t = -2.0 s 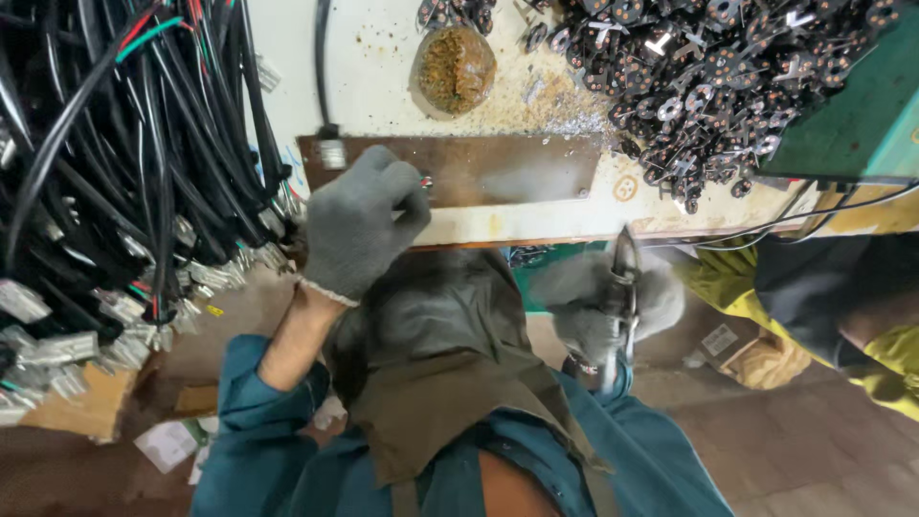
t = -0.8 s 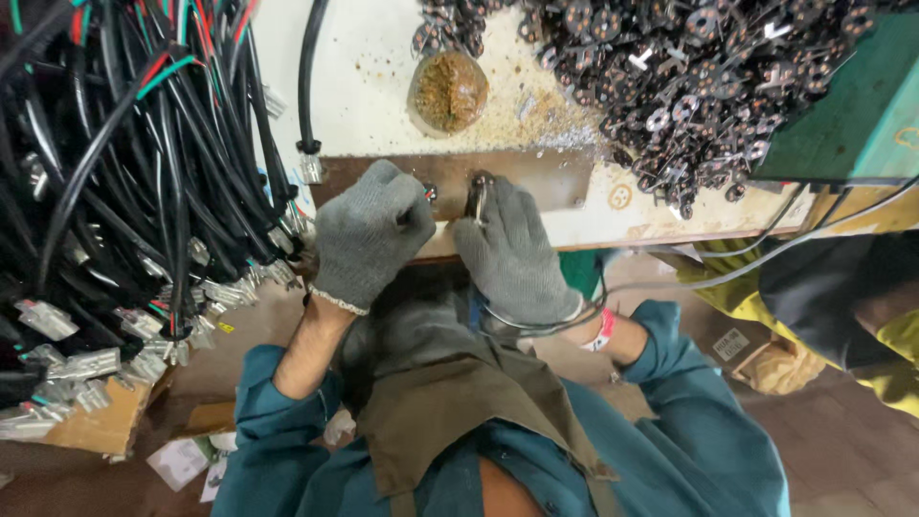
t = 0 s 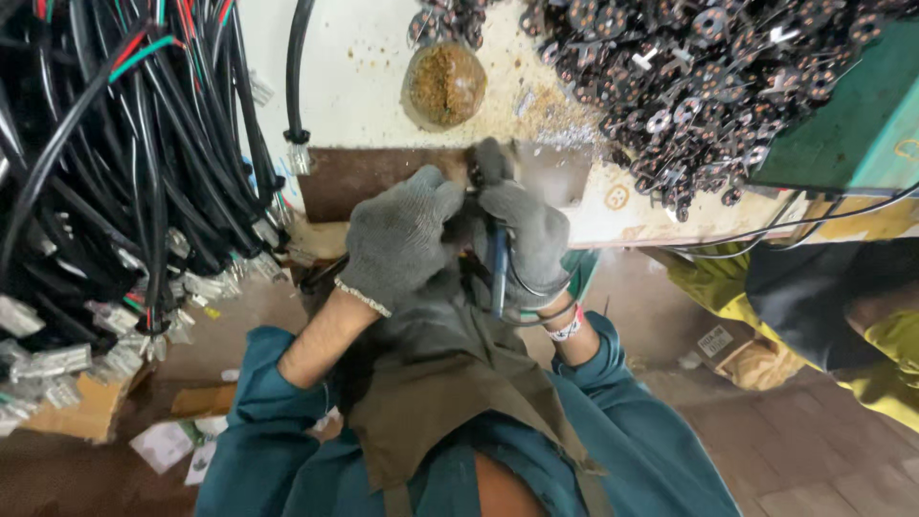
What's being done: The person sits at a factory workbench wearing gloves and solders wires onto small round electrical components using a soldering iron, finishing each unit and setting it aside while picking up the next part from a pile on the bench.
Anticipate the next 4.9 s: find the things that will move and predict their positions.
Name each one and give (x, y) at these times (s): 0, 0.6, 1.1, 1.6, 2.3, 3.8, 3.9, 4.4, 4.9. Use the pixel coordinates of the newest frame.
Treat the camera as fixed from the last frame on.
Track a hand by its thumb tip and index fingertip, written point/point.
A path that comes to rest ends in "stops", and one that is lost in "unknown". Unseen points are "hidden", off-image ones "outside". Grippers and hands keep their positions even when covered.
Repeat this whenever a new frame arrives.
blue-handled soldering iron: (498, 241) (398, 311) (344, 292) (379, 284) (411, 308) (399, 324) (390, 334) (405, 342) (449, 315)
black cable with red and green wires: (395, 241) (270, 301) (255, 283) hidden hidden hidden hidden hidden hidden
black cable with red and green wires: (294, 55) (294, 55) (294, 55) (290, 119) (276, 334) (306, 334) (320, 355) (314, 341) (298, 323)
small round black component: (405, 167) (334, 271) (306, 267) hidden hidden hidden hidden hidden hidden
small round black component: (475, 172) (370, 217) stops
left hand: (450, 228)/(443, 207) (331, 292)/(318, 285) (267, 299)/(250, 276) (163, 143)/(120, 105) (268, 356)/(284, 319) (309, 330)/(323, 327) (320, 339)/(336, 336) (337, 335)/(340, 326) (327, 307)/(316, 300)
right hand: (472, 211)/(484, 191) (377, 279)/(374, 275) (314, 273)/(331, 261) (350, 264)/(382, 247) (360, 266)/(381, 262) (340, 330)/(335, 316) (335, 340)/(357, 309) (357, 331)/(395, 308) (406, 280)/(419, 273)

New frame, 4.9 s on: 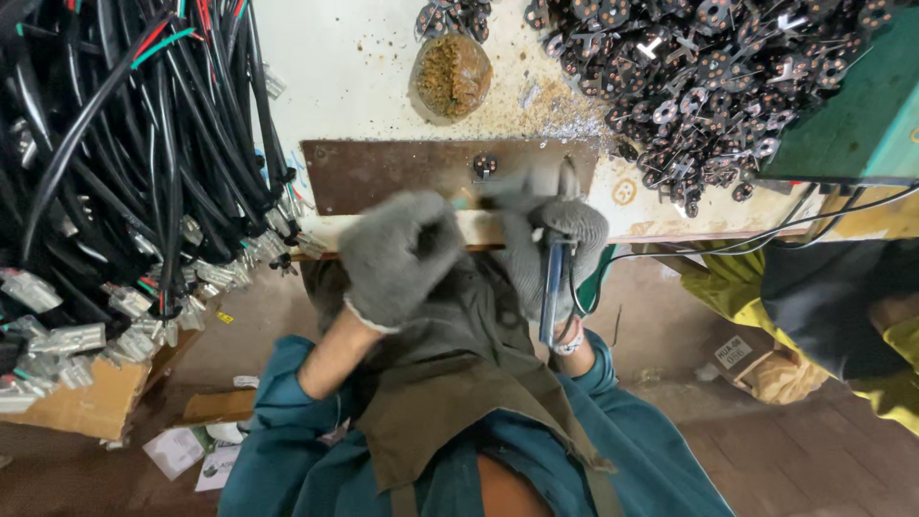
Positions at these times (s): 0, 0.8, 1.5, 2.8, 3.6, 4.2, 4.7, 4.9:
blue-handled soldering iron: (556, 251) (481, 283) (513, 300) (510, 335) (519, 329) (539, 344) (573, 345) (557, 319)
black cable with red and green wires: (427, 238) (394, 269) (398, 281) (412, 303) (420, 301) (419, 306) (420, 312) (425, 305)
small round black component: (485, 165) (450, 227) (457, 230) (465, 250) (469, 248) (467, 258) stops
left hand: (457, 221)/(447, 213) (424, 258)/(417, 250) (444, 270)/(437, 259) (462, 293)/(453, 274) (469, 290)/(465, 272) (467, 296)/(465, 281) (467, 302)/(465, 297) (472, 294)/(467, 291)
right hand: (508, 218)/(527, 207) (438, 262)/(471, 254) (493, 288)/(497, 270) (485, 316)/(491, 310) (495, 304)/(501, 299) (511, 309)/(519, 299) (534, 325)/(533, 334) (542, 320)/(538, 317)

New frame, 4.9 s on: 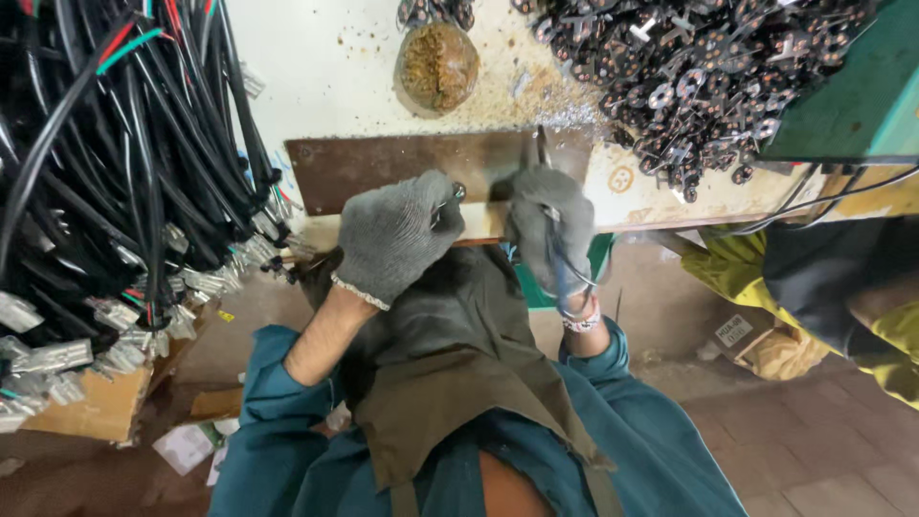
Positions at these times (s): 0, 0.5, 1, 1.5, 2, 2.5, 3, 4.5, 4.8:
blue-handled soldering iron: (551, 227) (540, 213) (508, 277) (525, 238) (531, 209) (529, 187) (545, 188) (509, 216) (508, 210)
black cable with red and green wires: (399, 227) (397, 219) (396, 229) (413, 206) (396, 176) (405, 181) (417, 181) (412, 206) (406, 194)
small round black component: (457, 191) (454, 183) (450, 186) (447, 154) (427, 114) (442, 131) (461, 130) (463, 165) (459, 163)
left hand: (452, 207)/(446, 202) (452, 205)/(443, 192) (445, 198)/(431, 196) (444, 188)/(429, 166) (430, 173)/(420, 163) (440, 170)/(432, 163) (456, 173)/(456, 165) (443, 202)/(444, 190) (441, 174)/(436, 166)
right hand: (534, 228)/(530, 228) (501, 188)/(505, 171) (457, 235)/(473, 240) (464, 221)/(485, 201) (474, 186)/(497, 157) (471, 184)/(516, 133) (486, 175)/(503, 161) (475, 197)/(495, 180) (463, 188)/(494, 167)

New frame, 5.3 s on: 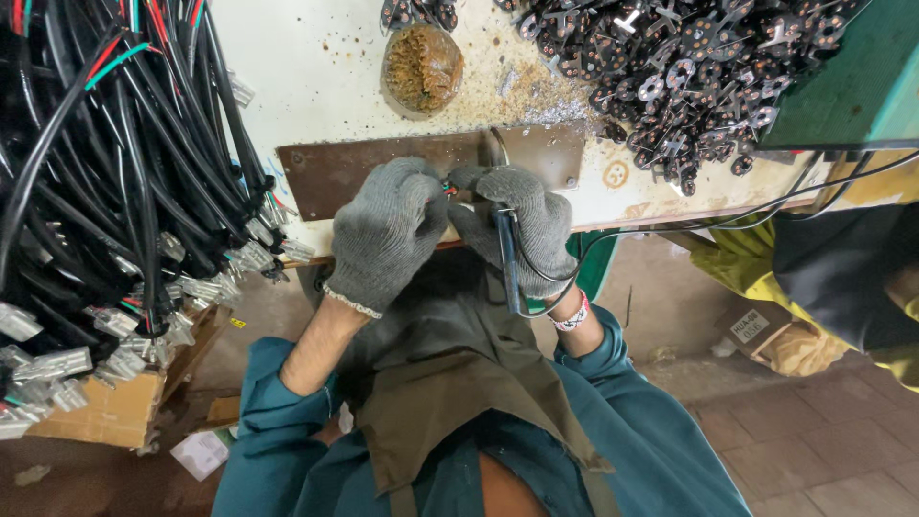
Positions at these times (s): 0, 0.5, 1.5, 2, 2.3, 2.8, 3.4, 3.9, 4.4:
blue-handled soldering iron: (505, 224) (515, 259) (495, 270) (503, 262) (488, 268) (491, 271) (491, 267) (532, 237) (517, 193)
black cable with red and green wires: (406, 218) (402, 222) (393, 228) (389, 219) (386, 222) (387, 230) (384, 227) (359, 225) (348, 226)
small round black component: (457, 188) (448, 190) (441, 197) (438, 188) (435, 191) (435, 198) (434, 195) (397, 198) (387, 195)
left hand: (438, 202)/(433, 192) (434, 201)/(429, 192) (434, 211)/(425, 204) (433, 205)/(421, 195) (429, 205)/(419, 198) (429, 213)/(419, 208) (426, 207)/(417, 202) (386, 208)/(380, 206) (380, 201)/(371, 205)
right hand: (450, 211)/(484, 187) (485, 243)/(488, 229) (473, 254)/(477, 242) (473, 248)/(479, 231) (476, 255)/(469, 243) (468, 259)/(468, 243) (474, 253)/(474, 238) (495, 223)/(507, 216) (517, 132)/(503, 136)

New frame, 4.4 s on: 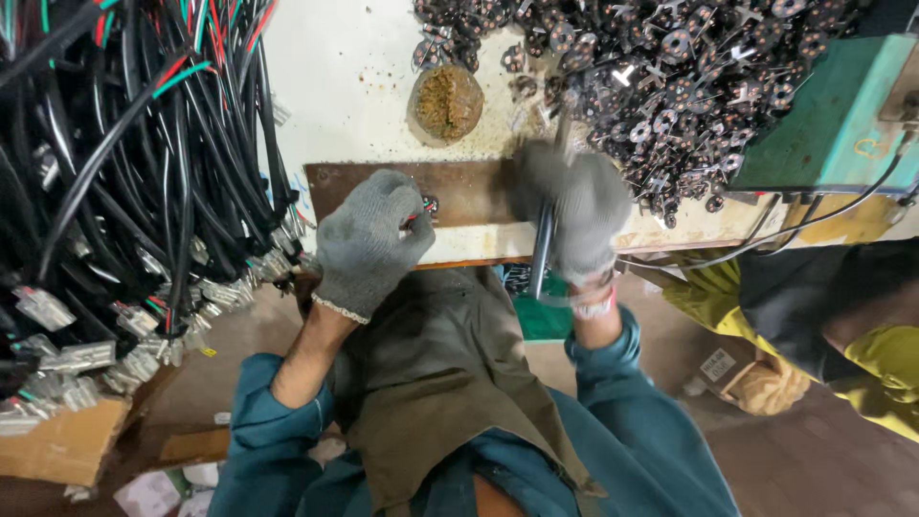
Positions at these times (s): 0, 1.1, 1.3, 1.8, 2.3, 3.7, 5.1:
blue-handled soldering iron: (549, 208) (487, 246) (538, 246) (585, 282) (511, 228) (571, 265) (542, 258)
black cable with red and green wires: (391, 233) (386, 217) (388, 226) (417, 224) (420, 231) hidden hidden
black cable with red and green wires: hidden hidden hidden hidden hidden (448, 277) (429, 272)
small round black component: (429, 205) (427, 188) (427, 194) (464, 199) hidden hidden hidden
left hand: (421, 212)/(415, 213) (420, 199)/(412, 197) (418, 204)/(411, 203) (459, 205)/(456, 203) (461, 233)/(450, 203) (419, 308)/(431, 281) (458, 267)/(456, 253)
right hand: (550, 155)/(539, 158) (470, 226)/(485, 211) (499, 230)/(529, 213) (534, 241)/(536, 235) (472, 205)/(508, 189) (539, 232)/(526, 233) (480, 272)/(493, 242)

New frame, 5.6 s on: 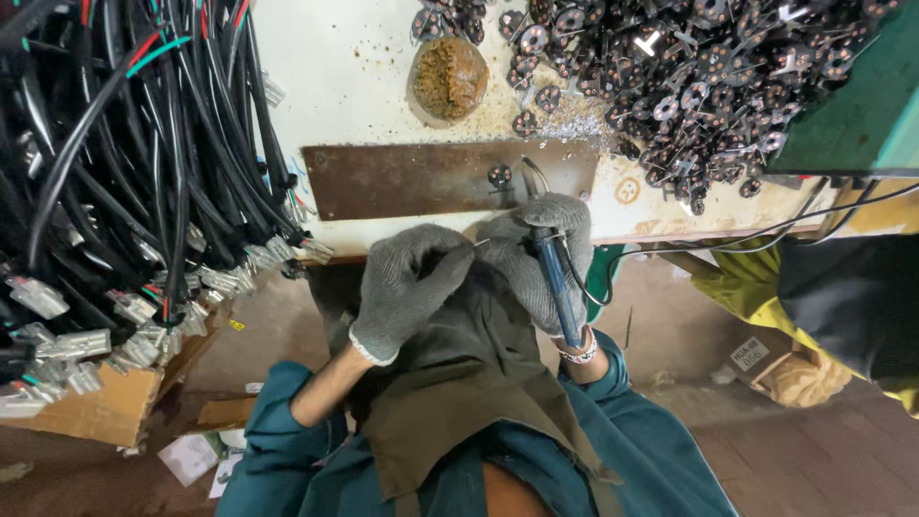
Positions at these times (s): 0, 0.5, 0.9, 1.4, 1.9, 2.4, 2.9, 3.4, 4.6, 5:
blue-handled soldering iron: (549, 253) (547, 218) (536, 230) (501, 230) (522, 265) (507, 264) (511, 270) (512, 264) (587, 282) (562, 245)
black cable with red and green wires: (427, 261) (387, 135) (366, 139) (386, 229) (381, 233) (382, 232) (382, 239) (386, 228) stops
small round black component: (500, 175) (505, 177) (492, 191) (461, 188) (463, 191) (461, 189) (464, 194) (468, 188) (467, 193) (471, 196)
left hand: (462, 251)/(459, 244) (430, 109)/(418, 106) (414, 105)/(397, 106) (444, 203)/(438, 192) (450, 218)/(446, 199) (456, 211)/(450, 196) (461, 222)/(457, 203) (467, 216)/(461, 190) (460, 210)/(463, 196) (468, 219)/(463, 207)
right hand: (490, 244)/(535, 218) (492, 190)/(518, 172) (478, 218)/(519, 200) (455, 220)/(489, 197) (496, 242)/(509, 227) (488, 256)/(488, 239) (487, 254)/(490, 241) (492, 250)/(493, 229) (546, 233)/(547, 238) (531, 230)/(531, 237)

